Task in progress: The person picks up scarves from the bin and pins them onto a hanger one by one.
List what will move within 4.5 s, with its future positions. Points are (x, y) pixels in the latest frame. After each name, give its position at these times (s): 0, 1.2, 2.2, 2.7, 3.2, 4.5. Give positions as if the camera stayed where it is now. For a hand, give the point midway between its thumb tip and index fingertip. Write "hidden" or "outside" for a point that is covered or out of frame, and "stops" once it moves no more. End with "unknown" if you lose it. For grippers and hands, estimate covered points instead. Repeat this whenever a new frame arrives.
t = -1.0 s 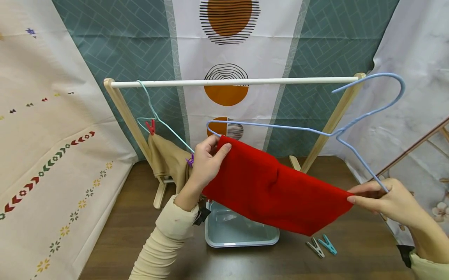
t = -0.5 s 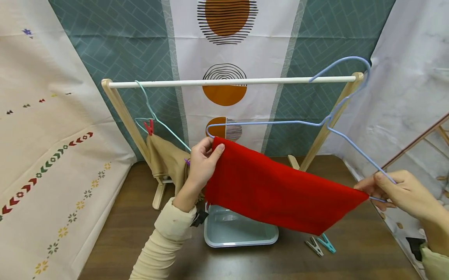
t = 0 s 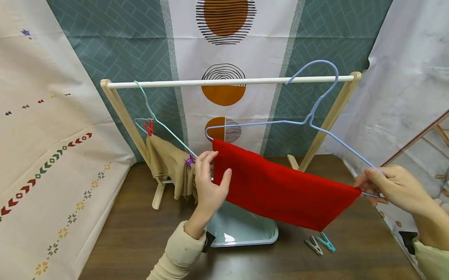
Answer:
red scarf: (279, 190) (256, 174) (259, 178) (261, 179) (272, 183) (277, 196)
blue wire hanger: (309, 123) (280, 113) (276, 113) (280, 113) (286, 115) (288, 136)
left hand: (224, 161) (312, 188) (312, 201) (310, 210) (272, 186) (222, 137)
right hand: (360, 179) (324, 173) (317, 170) (324, 172) (338, 174) (350, 184)

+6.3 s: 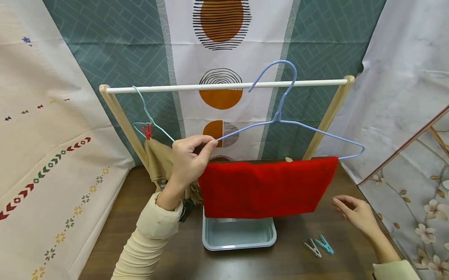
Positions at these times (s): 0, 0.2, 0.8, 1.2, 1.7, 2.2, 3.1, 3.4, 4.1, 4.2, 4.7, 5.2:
blue wire hanger: (276, 121) (276, 122) (275, 122) (273, 124) (271, 126) (271, 127) (273, 128) (271, 128) (270, 127) stops
teal clothespin: (325, 245) (325, 245) (325, 245) (322, 243) (322, 241) (321, 240) (323, 226) (324, 220) (306, 226) stops
right hand: (333, 201) (325, 208) (316, 235) (313, 240) (315, 242) (313, 241) (318, 219) (318, 214) (311, 212) (312, 214) (313, 219) (310, 227)

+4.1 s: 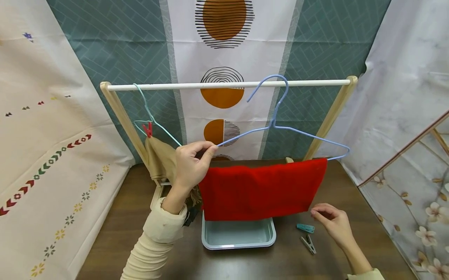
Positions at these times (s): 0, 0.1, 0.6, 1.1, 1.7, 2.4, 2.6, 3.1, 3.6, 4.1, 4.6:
blue wire hanger: (272, 127) (272, 127) (270, 125) (270, 126) (270, 126) (270, 127) (270, 127) (271, 129) (274, 129) (278, 129) (284, 131)
teal clothespin: (305, 228) (305, 228) (305, 228) (307, 226) (307, 226) (315, 223) (318, 215) (324, 192) (294, 179) (246, 172) (225, 172)
left hand: (214, 148) (215, 148) (213, 147) (213, 147) (213, 148) (213, 148) (214, 148) (215, 149) (218, 149) (223, 150) (226, 152)
right hand: (311, 213) (312, 215) (313, 220) (310, 227) (310, 229) (317, 221) (321, 214) (328, 192) (297, 177) (246, 170) (222, 167)

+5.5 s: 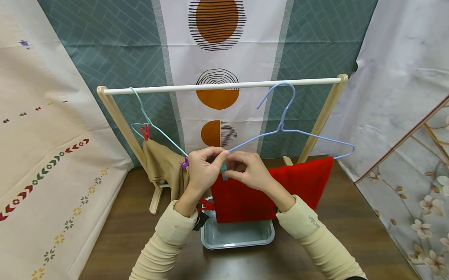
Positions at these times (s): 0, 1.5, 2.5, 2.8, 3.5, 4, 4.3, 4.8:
blue wire hanger: (280, 130) (289, 135) (280, 127) stops
left hand: (226, 153) (213, 168) (200, 162) (200, 161) (204, 164) stops
right hand: (221, 169) (276, 131) (289, 182) (295, 202) (305, 231) (308, 239) (307, 240) (307, 243)

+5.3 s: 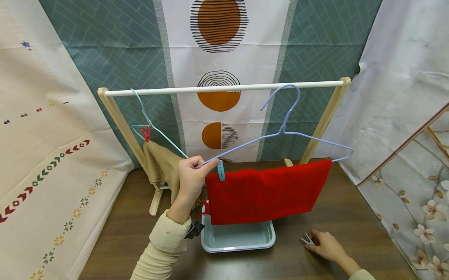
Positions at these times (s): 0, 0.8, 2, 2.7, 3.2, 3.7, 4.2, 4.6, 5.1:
blue wire hanger: (282, 132) (280, 130) (280, 133) (279, 135) (280, 137) (282, 144) stops
gray clothespin: (307, 240) (308, 239) (332, 201) (336, 185) (336, 171) (322, 165) (324, 167) (323, 166) (327, 167)
left hand: (207, 168) (206, 168) (206, 169) (204, 170) (205, 170) (199, 174) (200, 174) stops
right hand: (305, 244) (306, 243) (329, 201) (334, 184) (338, 170) (323, 168) (324, 167) (322, 165) (339, 161)

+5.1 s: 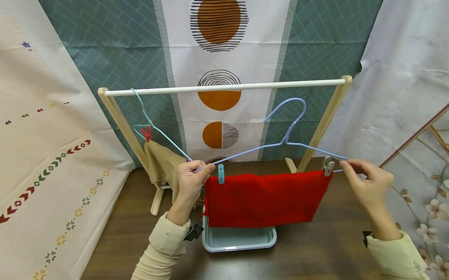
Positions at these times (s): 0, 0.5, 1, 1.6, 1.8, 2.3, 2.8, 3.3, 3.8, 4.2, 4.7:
red scarf: (267, 200) (265, 203) (269, 203) (277, 194) (283, 193) (294, 190) (300, 184) (306, 176) (306, 164) (296, 163) (288, 169)
blue wire hanger: (284, 142) (284, 147) (287, 143) (302, 130) (309, 127) (322, 125) (328, 120) (336, 108) (327, 98) (307, 101) (292, 113)
teal clothespin: (221, 174) (219, 176) (219, 174) (228, 155) (234, 150) (245, 146) (252, 139) (260, 127) (266, 116) (261, 118) (255, 128)
gray clothespin: (328, 167) (329, 173) (335, 173) (350, 171) (358, 171) (372, 172) (379, 169) (386, 162) (375, 153) (349, 150) (331, 157)
left hand: (204, 173) (201, 174) (207, 170) (197, 154) (189, 157) (173, 167) (137, 150) (123, 131) (127, 134) stops
right hand: (340, 161) (341, 166) (352, 165) (372, 166) (380, 166) (399, 167) (406, 165) (414, 158) (401, 147) (369, 143) (347, 150)

